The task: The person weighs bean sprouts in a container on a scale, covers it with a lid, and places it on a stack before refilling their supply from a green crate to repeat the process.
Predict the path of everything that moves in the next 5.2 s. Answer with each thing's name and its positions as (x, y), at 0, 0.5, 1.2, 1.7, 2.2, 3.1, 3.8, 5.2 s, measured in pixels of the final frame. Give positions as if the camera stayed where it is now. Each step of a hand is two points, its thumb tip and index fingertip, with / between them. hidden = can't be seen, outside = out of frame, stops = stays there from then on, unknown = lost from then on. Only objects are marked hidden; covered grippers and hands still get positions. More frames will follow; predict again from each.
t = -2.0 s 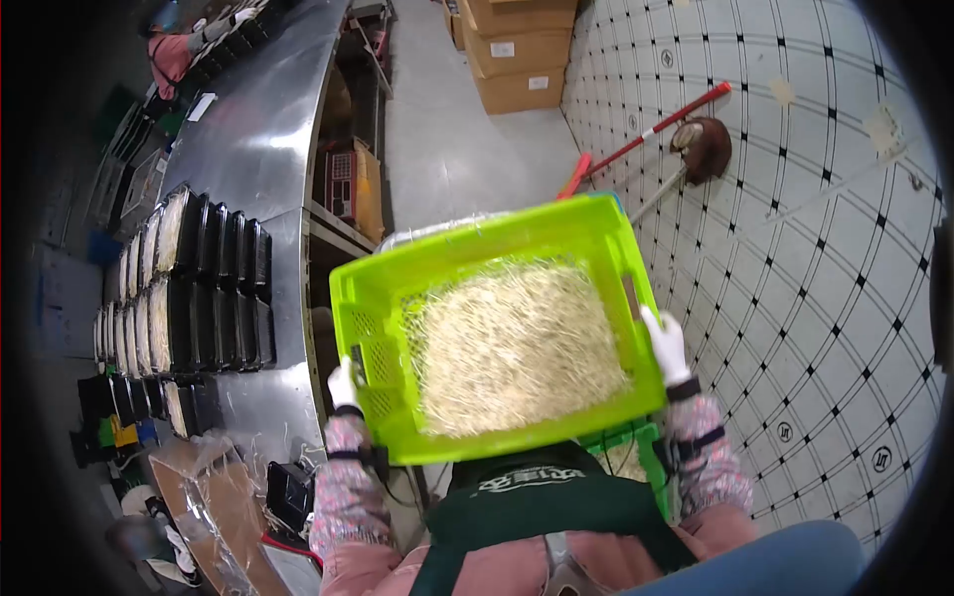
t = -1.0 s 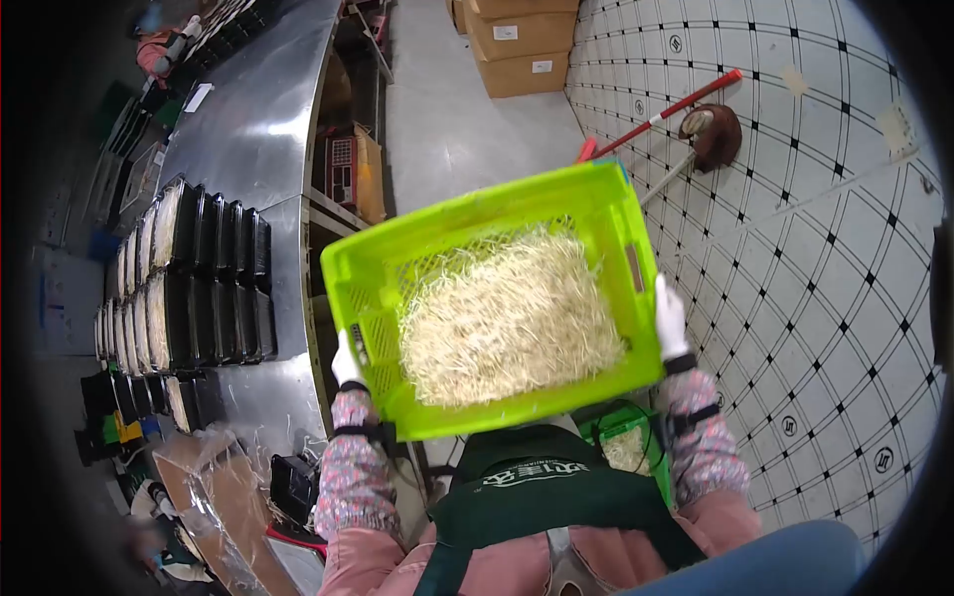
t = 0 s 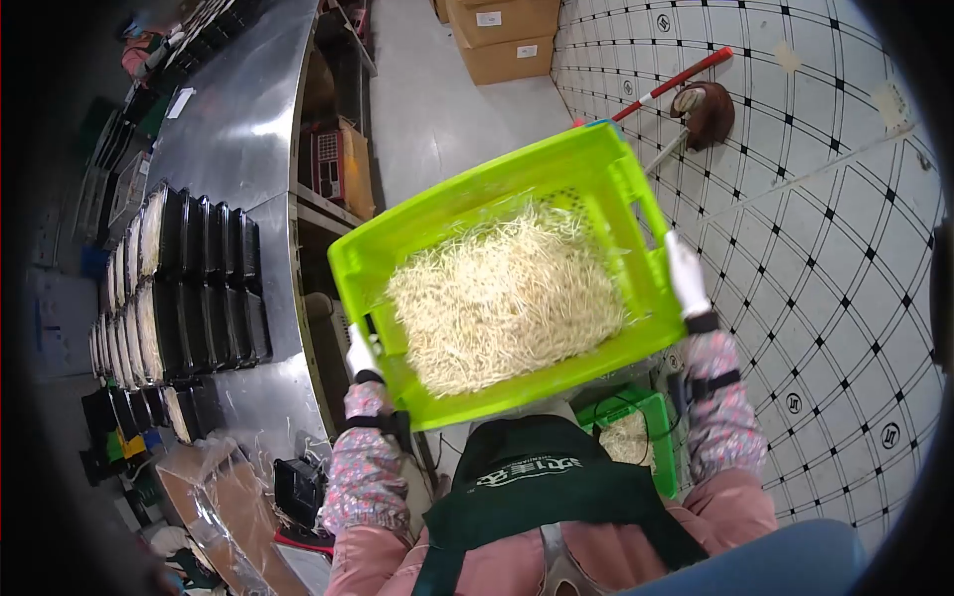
lime green plastic crate of bean sprouts: (504, 280) (514, 278) (469, 329) stops
black plastic tray: (298, 490) (298, 490) (298, 490) (298, 490) (298, 490) (298, 490) (298, 490) (475, 351)
left hand: (351, 328)/(373, 340) (364, 319)/(381, 333) (357, 381)/(353, 381) (433, 336)/(432, 294) (433, 323)/(434, 304) (450, 332)/(463, 309) (282, 516)/(268, 520) (445, 389)/(441, 369)
right hand: (672, 244)/(664, 259) (680, 237)/(669, 254) (598, 291)/(606, 294) (507, 309)/(520, 267) (520, 289)/(521, 273) (470, 297)/(472, 265) (451, 319)/(448, 296) (495, 357)/(484, 316)

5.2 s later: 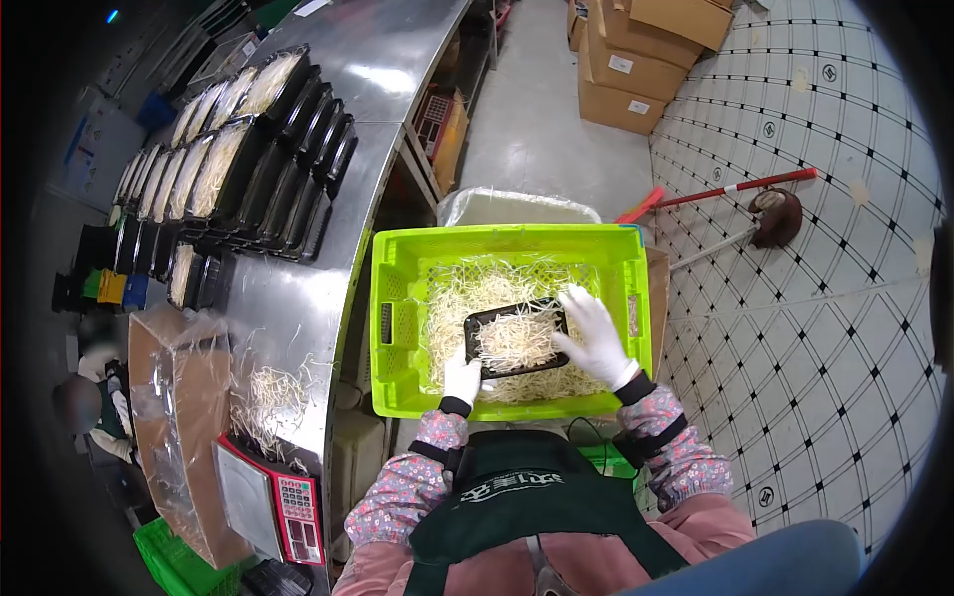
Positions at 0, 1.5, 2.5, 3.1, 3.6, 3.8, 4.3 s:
black plastic tray: (516, 338) (370, 432) (405, 367) (489, 359) (490, 365) (438, 383) (260, 501)
left hand: (477, 360)/(481, 340) (355, 465)/(338, 444) (364, 390)/(358, 359) (441, 383)/(434, 350) (440, 401)/(426, 365) (404, 417)/(388, 385) (261, 542)/(244, 525)
right hand: (555, 339)/(560, 299) (458, 372)/(445, 356) (455, 343)/(452, 329) (454, 389)/(449, 354) (447, 388)/(440, 365) (399, 399)/(386, 380) (286, 373)/(275, 330)

